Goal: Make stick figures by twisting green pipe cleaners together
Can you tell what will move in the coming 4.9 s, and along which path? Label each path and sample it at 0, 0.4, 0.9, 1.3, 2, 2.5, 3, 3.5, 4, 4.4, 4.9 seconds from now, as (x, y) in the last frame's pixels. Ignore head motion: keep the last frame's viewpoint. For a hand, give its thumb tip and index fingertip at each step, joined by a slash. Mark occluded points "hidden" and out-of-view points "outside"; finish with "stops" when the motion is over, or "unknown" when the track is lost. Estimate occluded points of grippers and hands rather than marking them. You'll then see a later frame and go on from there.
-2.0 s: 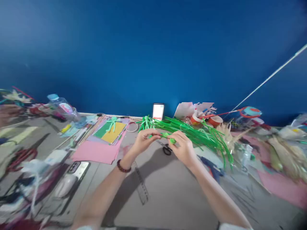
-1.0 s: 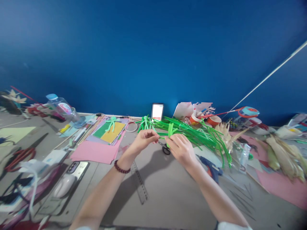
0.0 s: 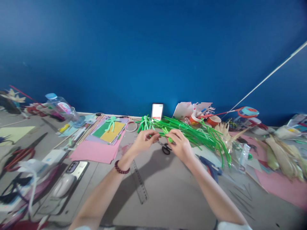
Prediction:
green pipe cleaner stick figure: (168, 136) (164, 136) (167, 133) (169, 131) (166, 134) (165, 136) (162, 141) stops
left hand: (160, 135)/(159, 140) (161, 138)/(162, 141) (162, 140)/(161, 145) (163, 138)/(160, 145) (162, 134)/(162, 134) (161, 134)/(160, 131) (156, 129)/(158, 129) (159, 136)/(160, 130) (159, 138)/(161, 133) (160, 142)/(161, 131) (160, 139)/(159, 132)
right hand: (170, 139)/(164, 137) (166, 139)/(162, 138) (166, 140)/(166, 143) (168, 141)/(165, 144) (170, 137)/(164, 132) (169, 137)/(168, 134) (161, 141)/(160, 141) (162, 139)/(161, 142) (161, 141)/(161, 145) (163, 140)/(163, 145) (163, 140)/(160, 144)

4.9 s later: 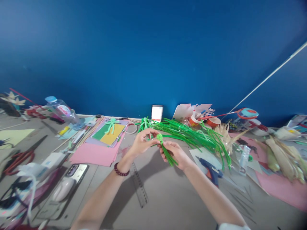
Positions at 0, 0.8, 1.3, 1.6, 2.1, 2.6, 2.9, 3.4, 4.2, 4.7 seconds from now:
green pipe cleaner stick figure: (162, 146) (162, 146) (162, 144) (162, 144) (157, 139) (138, 132) (134, 129) (141, 130) (145, 131) (152, 133)
left hand: (160, 141)/(159, 134) (157, 136)/(159, 133) (160, 141)/(158, 143) (159, 138)/(159, 142) (156, 136)/(153, 136) (143, 126)/(141, 127) (137, 123)/(134, 123) (143, 127)/(142, 125) (148, 130)/(144, 127) (155, 135)/(151, 132)
right hand: (163, 142)/(160, 147) (162, 143)/(159, 147) (163, 141)/(160, 145) (162, 141)/(161, 144) (163, 141)/(160, 142) (161, 140)/(157, 142) (156, 128)/(152, 126) (150, 125)/(149, 126) (169, 128)/(169, 128) (170, 132)/(169, 132)

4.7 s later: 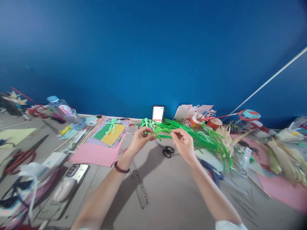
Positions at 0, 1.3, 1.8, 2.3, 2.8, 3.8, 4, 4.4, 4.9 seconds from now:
green pipe cleaner stick figure: (153, 134) (154, 136) (153, 136) (154, 137) (160, 143) (163, 144) (163, 144) (160, 138) (155, 138)
single green pipe cleaner: (165, 130) (164, 134) (162, 133) (165, 132) (169, 136) (164, 144) (164, 145) (161, 139) (157, 140)
left hand: (156, 136)/(152, 133) (154, 132)/(156, 132) (153, 131)/(154, 132) (155, 133)/(156, 133) (162, 141)/(161, 140) (164, 148)/(164, 149) (164, 147)/(164, 149) (159, 139)/(158, 139) (157, 135)/(156, 138)
right hand: (172, 133)/(171, 133) (170, 137)/(166, 136) (170, 136)/(167, 136) (172, 134)/(168, 134) (166, 136)/(165, 137) (165, 140)/(163, 143) (163, 141)/(162, 143) (161, 143)/(160, 145) (158, 144)/(156, 146)

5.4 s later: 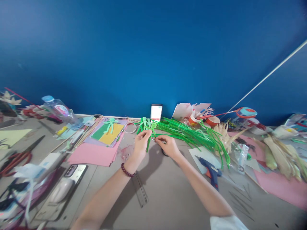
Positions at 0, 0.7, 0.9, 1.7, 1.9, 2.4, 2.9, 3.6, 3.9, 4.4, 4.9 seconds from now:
green pipe cleaner stick figure: (151, 135) (159, 135) (159, 135) (158, 137) (157, 137) (155, 137) (156, 138) (157, 136) (154, 135) (153, 138) (158, 140)
single green pipe cleaner: (155, 136) (168, 155) (169, 157) (170, 154) (170, 153) (170, 153) (170, 152) (173, 151) (169, 151) (157, 138) (162, 143)
left hand: (152, 131)/(151, 135) (158, 136)/(159, 137) (157, 136)/(159, 138) (158, 135)/(158, 137) (157, 134)/(158, 137) (158, 134)/(157, 136) (158, 135)/(156, 137) (159, 136)/(157, 138) (156, 134)/(154, 137) (156, 133)/(154, 135) (159, 136)/(157, 137)
right hand: (156, 140)/(156, 140) (159, 136)/(159, 141) (158, 138)/(162, 143) (160, 136)/(163, 139) (160, 136)/(163, 140) (159, 136)/(161, 139) (159, 137)/(161, 139) (161, 136)/(162, 138) (158, 138)/(156, 137) (159, 140)/(155, 139) (158, 137)/(157, 136)

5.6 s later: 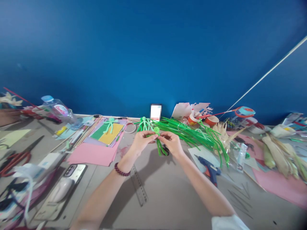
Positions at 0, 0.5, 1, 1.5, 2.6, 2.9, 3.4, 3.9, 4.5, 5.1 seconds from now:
green pipe cleaner stick figure: (158, 140) (158, 141) (160, 141) (157, 143) (154, 139) (156, 141) (156, 142) (155, 143) (153, 140) (154, 146)
left hand: (158, 136)/(156, 135) (159, 138)/(158, 137) (155, 134)/(158, 136) (160, 140)/(158, 141) (156, 133)/(154, 136) (158, 137)/(156, 138) (156, 138)/(155, 140) (158, 141)/(156, 143) (156, 134)/(153, 139) (159, 142)/(156, 145)

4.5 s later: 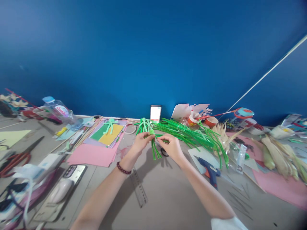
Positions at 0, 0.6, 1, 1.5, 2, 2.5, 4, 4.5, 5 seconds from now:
left hand: (156, 135)/(153, 139) (159, 143)/(156, 146) (157, 138)/(155, 141) (156, 136)/(154, 138) (157, 140)/(154, 145) (153, 132)/(152, 134) (158, 138)/(156, 140) (155, 134)/(154, 137) (148, 128)/(154, 133)
right hand: (159, 140)/(157, 141) (160, 139)/(162, 140) (162, 137)/(162, 139) (159, 139)/(158, 141) (164, 135)/(163, 137) (157, 140)/(157, 142) (163, 136)/(163, 137) stops

